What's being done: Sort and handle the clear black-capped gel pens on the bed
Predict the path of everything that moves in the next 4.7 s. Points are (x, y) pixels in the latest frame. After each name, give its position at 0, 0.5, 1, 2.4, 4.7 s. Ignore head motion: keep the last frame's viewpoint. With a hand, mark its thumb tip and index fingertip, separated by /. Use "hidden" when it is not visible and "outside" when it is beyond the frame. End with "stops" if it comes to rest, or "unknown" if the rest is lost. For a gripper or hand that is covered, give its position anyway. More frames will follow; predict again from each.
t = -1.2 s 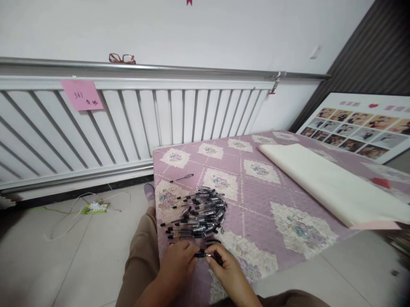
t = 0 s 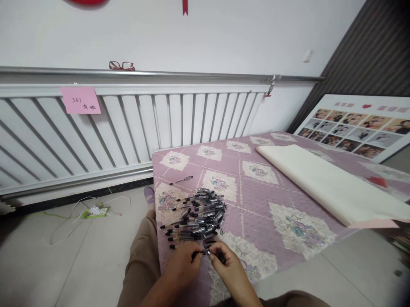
clear black-capped gel pen: (201, 252) (201, 253) (195, 265) (200, 265) (191, 257)
clear black-capped gel pen: (181, 180) (181, 180) (181, 180) (181, 180) (188, 188)
left hand: (197, 254)/(202, 254) (202, 256)/(206, 255) (202, 264)/(206, 264) (187, 265)/(192, 262) (187, 191)/(189, 192)
right hand: (211, 252)/(210, 252) (209, 256)/(208, 258) (228, 247)/(222, 246) (218, 266)/(209, 252) unknown

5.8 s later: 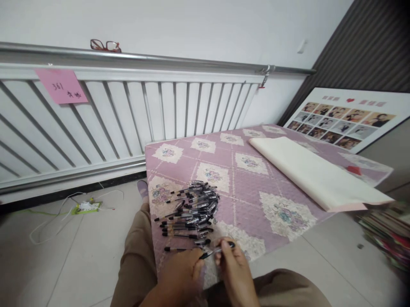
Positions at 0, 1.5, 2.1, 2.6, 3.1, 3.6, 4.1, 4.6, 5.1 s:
clear black-capped gel pen: (206, 254) (197, 256) (196, 257) (197, 258) (197, 256) (198, 256) (195, 252) (198, 258) (198, 254)
left hand: (199, 260)/(203, 261) (192, 262)/(197, 262) (191, 261)/(196, 262) (191, 262)/(197, 262) (192, 262)/(200, 257) (196, 261)/(202, 262) (190, 254)/(194, 257) (193, 259)/(198, 260) (201, 260)/(204, 262)
right hand: (223, 239)/(221, 243) (202, 250)/(201, 251) (202, 253)/(202, 251) (203, 257)/(201, 250) (204, 252)/(203, 251) (202, 255)/(199, 252) (209, 255)/(206, 254) (208, 264)/(201, 256) (225, 248)/(220, 248)

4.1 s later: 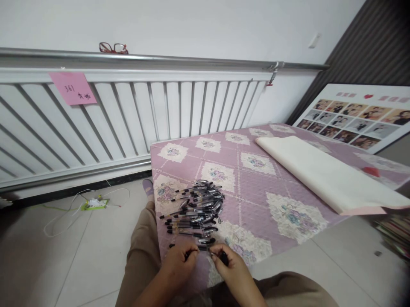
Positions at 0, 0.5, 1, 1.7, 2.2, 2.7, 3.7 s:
clear black-capped gel pen: (199, 251) (203, 257) (202, 252) (207, 252) (208, 250) (209, 241) (214, 237)
left hand: (194, 252)/(199, 256) (197, 257)/(202, 259) (205, 259)/(208, 261) (203, 260)/(205, 263) (205, 258)/(208, 261) (208, 251)/(210, 251) (212, 245)/(214, 245)
right hand: (213, 254)/(210, 253) (212, 263)/(206, 255) (230, 247)/(225, 247) (221, 259)/(213, 252) (224, 257)/(212, 249) (223, 254)/(215, 240) (226, 243)/(217, 234)

